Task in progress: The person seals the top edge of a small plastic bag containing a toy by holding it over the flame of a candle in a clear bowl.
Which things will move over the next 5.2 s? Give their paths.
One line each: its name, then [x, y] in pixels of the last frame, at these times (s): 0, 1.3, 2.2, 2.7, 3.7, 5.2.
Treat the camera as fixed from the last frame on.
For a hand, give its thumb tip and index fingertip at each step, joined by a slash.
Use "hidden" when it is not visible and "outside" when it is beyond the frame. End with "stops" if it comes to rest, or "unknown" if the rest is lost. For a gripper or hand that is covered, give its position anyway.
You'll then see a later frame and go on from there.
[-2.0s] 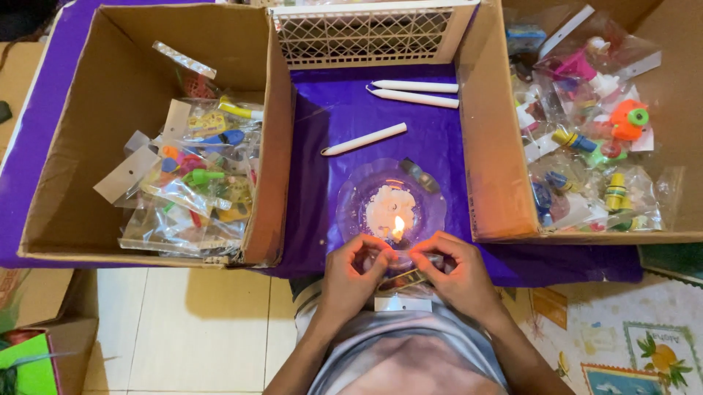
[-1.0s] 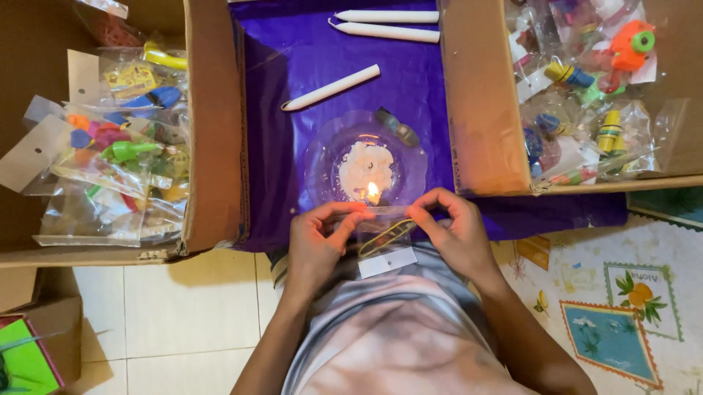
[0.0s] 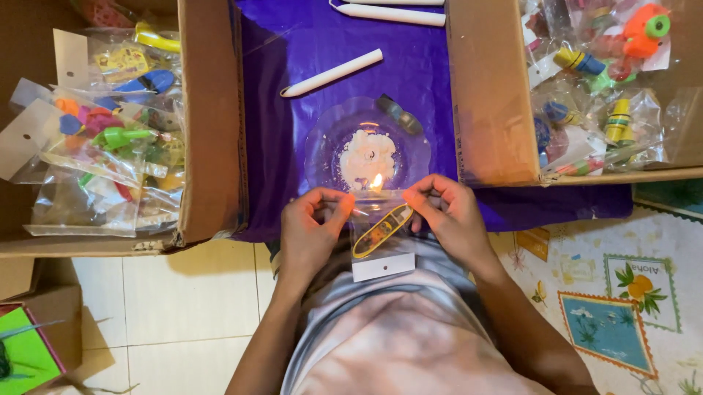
clear plastic bag with yellow toy skateboard: [382, 232] [373, 230] [379, 240] [381, 233] [397, 223] [387, 218]
left hand: [351, 202]/[353, 204] [352, 201]/[352, 204] [372, 220]/[372, 218] [366, 212]/[366, 210] [359, 197]/[357, 196] [353, 186]/[355, 190]
right hand: [408, 196]/[406, 199] [408, 206]/[406, 205] [385, 224]/[387, 225] [400, 211]/[401, 212] [413, 181]/[413, 186] [423, 186]/[419, 189]

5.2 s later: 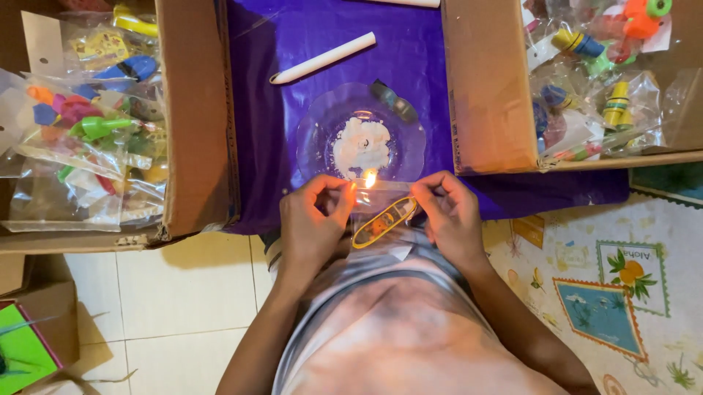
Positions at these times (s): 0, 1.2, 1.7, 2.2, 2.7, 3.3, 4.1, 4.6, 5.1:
clear plastic bag with yellow toy skateboard: [383, 222] [385, 224] [387, 223] [376, 225] [369, 237] [367, 235] [370, 231] [377, 224] [393, 229]
right hand: [420, 188]/[416, 190] [421, 188]/[417, 191] [421, 190]/[418, 193] [411, 196]/[408, 202] [405, 205]/[400, 211] [371, 210]/[369, 203] [395, 205]/[398, 207] [408, 191]/[408, 195] [423, 187]/[419, 193]

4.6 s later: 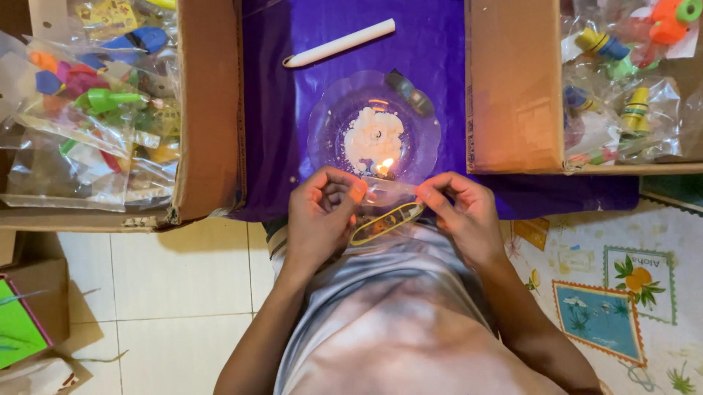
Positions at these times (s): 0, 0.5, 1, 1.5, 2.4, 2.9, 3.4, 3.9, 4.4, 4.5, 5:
clear plastic bag with yellow toy skateboard: [387, 221] [403, 226] [371, 215] [401, 214] [397, 217] [380, 229] [379, 230] [380, 224] [362, 212] stops
left hand: [363, 184]/[361, 186] [367, 187]/[367, 192] [340, 175]/[339, 179] [368, 174]/[366, 178] [366, 175]/[364, 181] [343, 182]/[343, 180] [372, 196]/[366, 193] [361, 186]/[360, 191] [340, 172]/[339, 174] [338, 174]/[340, 175] [332, 173]/[337, 179]
right hand: [421, 188]/[420, 192] [436, 185]/[431, 191] [406, 178]/[401, 185] [435, 180]/[430, 185] [432, 181]/[426, 187] [413, 186]/[406, 190] [411, 189]/[407, 193] [413, 186]/[408, 193] [399, 179]/[393, 186] stops

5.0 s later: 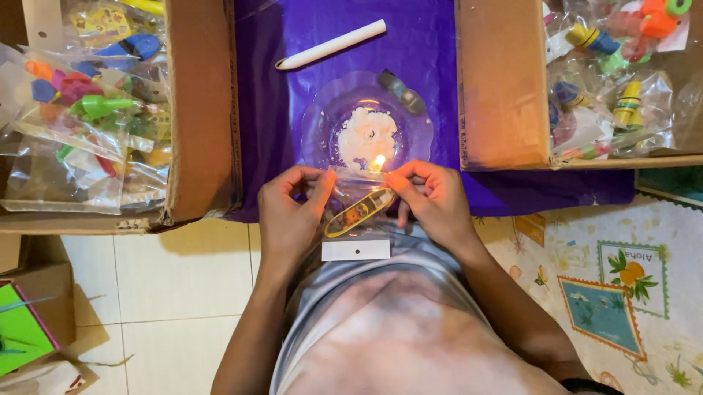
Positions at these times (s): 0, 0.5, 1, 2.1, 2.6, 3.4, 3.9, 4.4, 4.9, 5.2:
clear plastic bag with yellow toy skateboard: [358, 214] [373, 214] [398, 216] [397, 215] [384, 214] [366, 225] [366, 234] [372, 236] [403, 225] [402, 215]
left hand: [329, 177]/[334, 182] [343, 177]/[346, 185] [368, 181]/[371, 185] [370, 179]/[372, 189] [354, 178]/[358, 185] [331, 192]/[333, 183] [362, 214]/[360, 216] [370, 214]/[366, 214] [375, 203]/[377, 203] [365, 192]/[370, 196]
right hand: [393, 180]/[389, 188] [405, 177]/[402, 187] [430, 179]/[425, 187] [433, 180]/[427, 188] [419, 175]/[414, 183] [400, 187]/[394, 196] [391, 208]/[382, 211] [388, 219]/[384, 218] [417, 179]/[412, 191] [409, 166]/[408, 178]

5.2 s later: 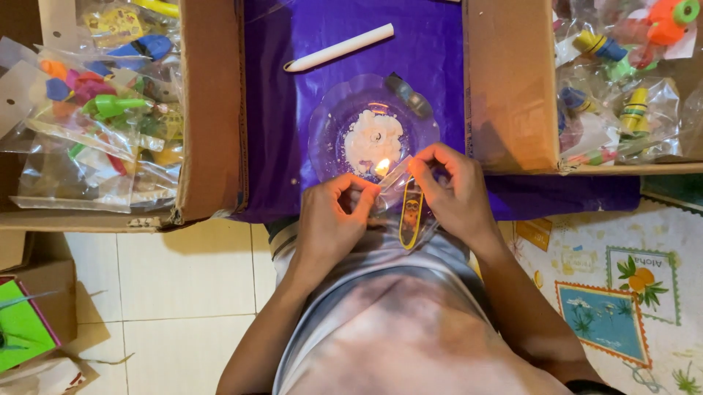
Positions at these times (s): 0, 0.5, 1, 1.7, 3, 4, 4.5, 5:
clear plastic bag with yellow toy skateboard: [408, 212] [399, 215] [396, 222] [408, 217] [392, 249] [399, 242] [379, 229] [373, 220]
left hand: [371, 189]/[376, 193] [361, 190]/[365, 196] [359, 202]/[361, 208] [370, 193]/[373, 200] [369, 211]/[370, 205] [369, 211]/[374, 209] [353, 192]/[356, 193] [348, 184]/[348, 186]
right hand: [416, 164]/[414, 175] [403, 167]/[403, 178] [396, 177]/[400, 186] [412, 166]/[410, 175] [385, 206]/[386, 215] [394, 198]/[394, 205] [402, 189]/[402, 189] [403, 183]/[402, 184]

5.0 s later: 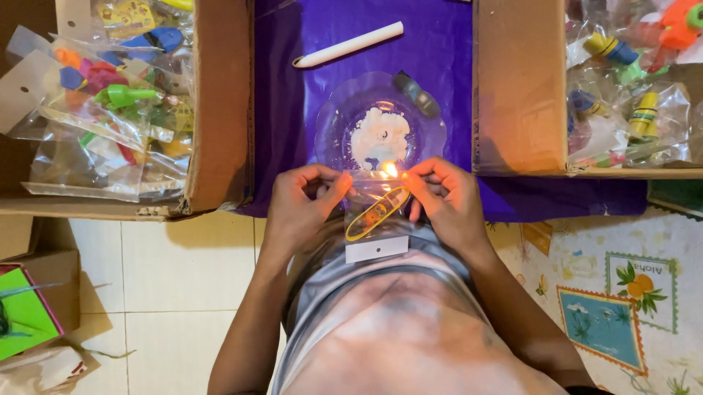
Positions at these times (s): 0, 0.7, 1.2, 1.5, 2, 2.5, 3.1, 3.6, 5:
clear plastic bag with yellow toy skateboard: [377, 216] [407, 217] [415, 217] [407, 215] [388, 216] [380, 215] [414, 217] [413, 217] [392, 239]
left hand: [352, 179]/[352, 181] [379, 180]/[379, 182] [389, 181]/[388, 183] [385, 179]/[381, 181] [359, 181]/[359, 183] [346, 182]/[349, 182] [383, 182]/[383, 183] [382, 182]/[382, 183] [372, 197]/[365, 177]
right hand: [408, 179]/[407, 181] [442, 182]/[439, 186] [452, 185]/[448, 188] [444, 179]/[441, 183] [420, 180]/[418, 184] [410, 175]/[410, 179] [447, 180]/[443, 183] [445, 178]/[442, 183] [412, 194]/[409, 204]

